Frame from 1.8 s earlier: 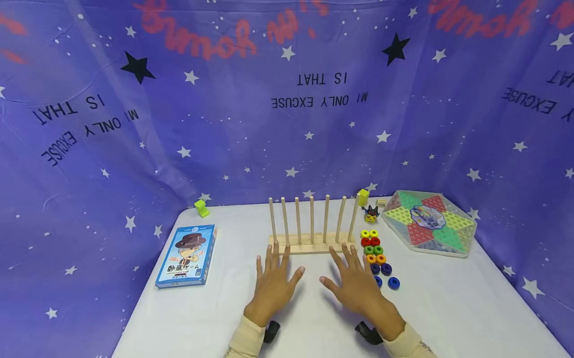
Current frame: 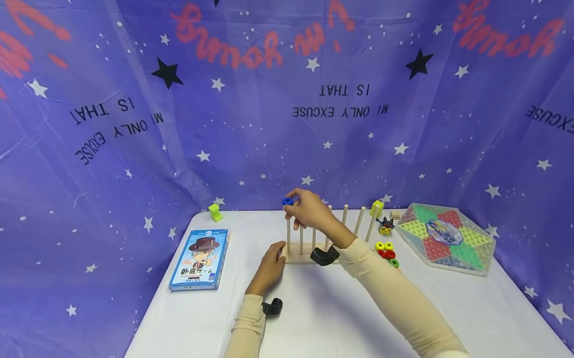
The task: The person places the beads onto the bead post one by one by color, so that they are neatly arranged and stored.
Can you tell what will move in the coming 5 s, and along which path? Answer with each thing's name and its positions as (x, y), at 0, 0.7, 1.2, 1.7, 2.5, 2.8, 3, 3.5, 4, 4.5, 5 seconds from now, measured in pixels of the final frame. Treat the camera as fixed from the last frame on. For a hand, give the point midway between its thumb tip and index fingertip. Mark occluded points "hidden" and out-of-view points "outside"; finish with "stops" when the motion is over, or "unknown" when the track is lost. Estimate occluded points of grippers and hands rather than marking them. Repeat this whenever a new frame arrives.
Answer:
blue ring bead: (288, 202) (289, 250) stops
blue ring bead: (393, 296) (393, 296) (392, 293) (377, 268) (291, 202) (290, 204) (290, 204) (289, 245) stops
purple ring bead: (402, 281) (402, 281) (402, 281) (402, 281) (402, 281) (402, 281) (402, 281) (402, 281) (401, 282) (404, 281) (370, 205)
right hand: (282, 205) (358, 205) (391, 294) (371, 267) (284, 204) (284, 207) (284, 205) (345, 190) (404, 272) (403, 282) (364, 207)

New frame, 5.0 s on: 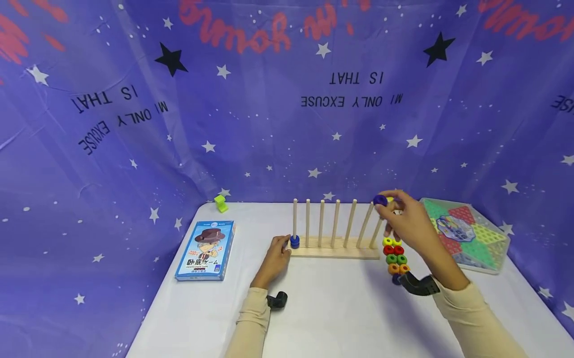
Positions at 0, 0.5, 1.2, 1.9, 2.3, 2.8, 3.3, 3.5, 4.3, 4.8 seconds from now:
purple ring bead: (380, 201) (310, 195) (310, 197) (306, 245) stops
purple ring bead: (396, 279) (396, 279) (396, 279) (396, 279) (396, 279) (397, 280) (397, 281) (400, 276) (315, 195) (310, 199)
right hand: (375, 203) (305, 198) (304, 200) (337, 187) (403, 237) (398, 281) (396, 283) (397, 276) (313, 198) (305, 201)

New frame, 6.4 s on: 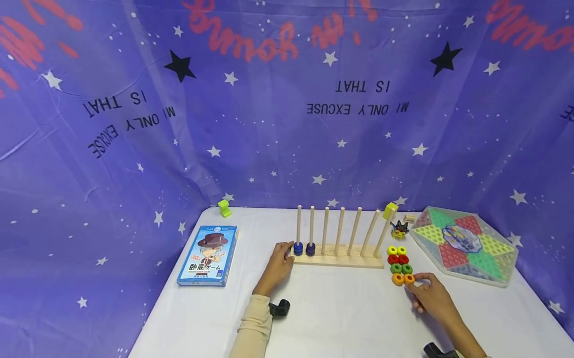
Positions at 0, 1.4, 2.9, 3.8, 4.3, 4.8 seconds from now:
orange ring bead: (409, 279) (377, 201) (323, 252) stops
orange ring bead: (397, 278) (397, 278) (397, 278) (398, 278) (401, 250) (356, 201)
right hand: (411, 282) (375, 204) (389, 225) (397, 279) (399, 250) (353, 204)

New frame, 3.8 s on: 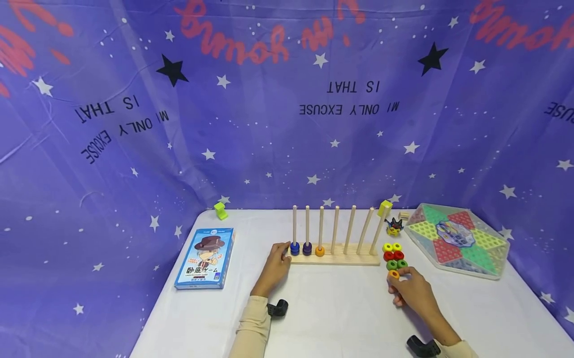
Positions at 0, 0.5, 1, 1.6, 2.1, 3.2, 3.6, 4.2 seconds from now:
orange ring bead: (394, 274) (396, 247) (349, 200) (324, 205) (319, 246) stops
green ring bead: (402, 265) hidden hidden hidden hidden (402, 264) (408, 256) (363, 200)
right hand: (393, 276) (393, 247) (346, 202) (320, 207) (335, 199) (402, 267) (406, 256) (361, 202)

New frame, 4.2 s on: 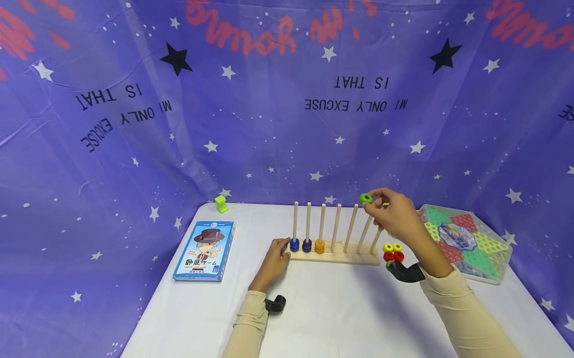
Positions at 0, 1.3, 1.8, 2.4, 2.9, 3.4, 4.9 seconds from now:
green ring bead: (366, 199) (332, 250) stops
green ring bead: (389, 265) (389, 265) (389, 265) (392, 267) (404, 207) (345, 198) (332, 244)
right hand: (365, 202) (382, 210) (398, 259) (392, 267) (401, 209) (344, 200) (404, 240)

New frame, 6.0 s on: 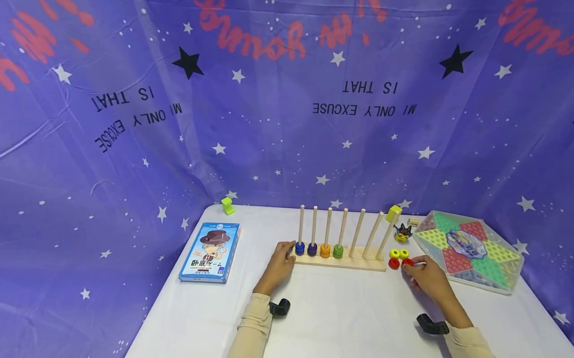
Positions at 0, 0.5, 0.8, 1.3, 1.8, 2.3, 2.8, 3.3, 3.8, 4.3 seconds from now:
red ring bead: (407, 263) (416, 206) (380, 200) (364, 207) (350, 254) stops
red ring bead: (394, 264) (394, 264) (394, 264) (394, 264) (394, 264) (394, 264) (394, 262) (405, 252) (392, 201) (364, 206)
right hand: (408, 264) (416, 210) (381, 203) (365, 210) (374, 206) (408, 244) (395, 264) (405, 253) (392, 204) (364, 208)

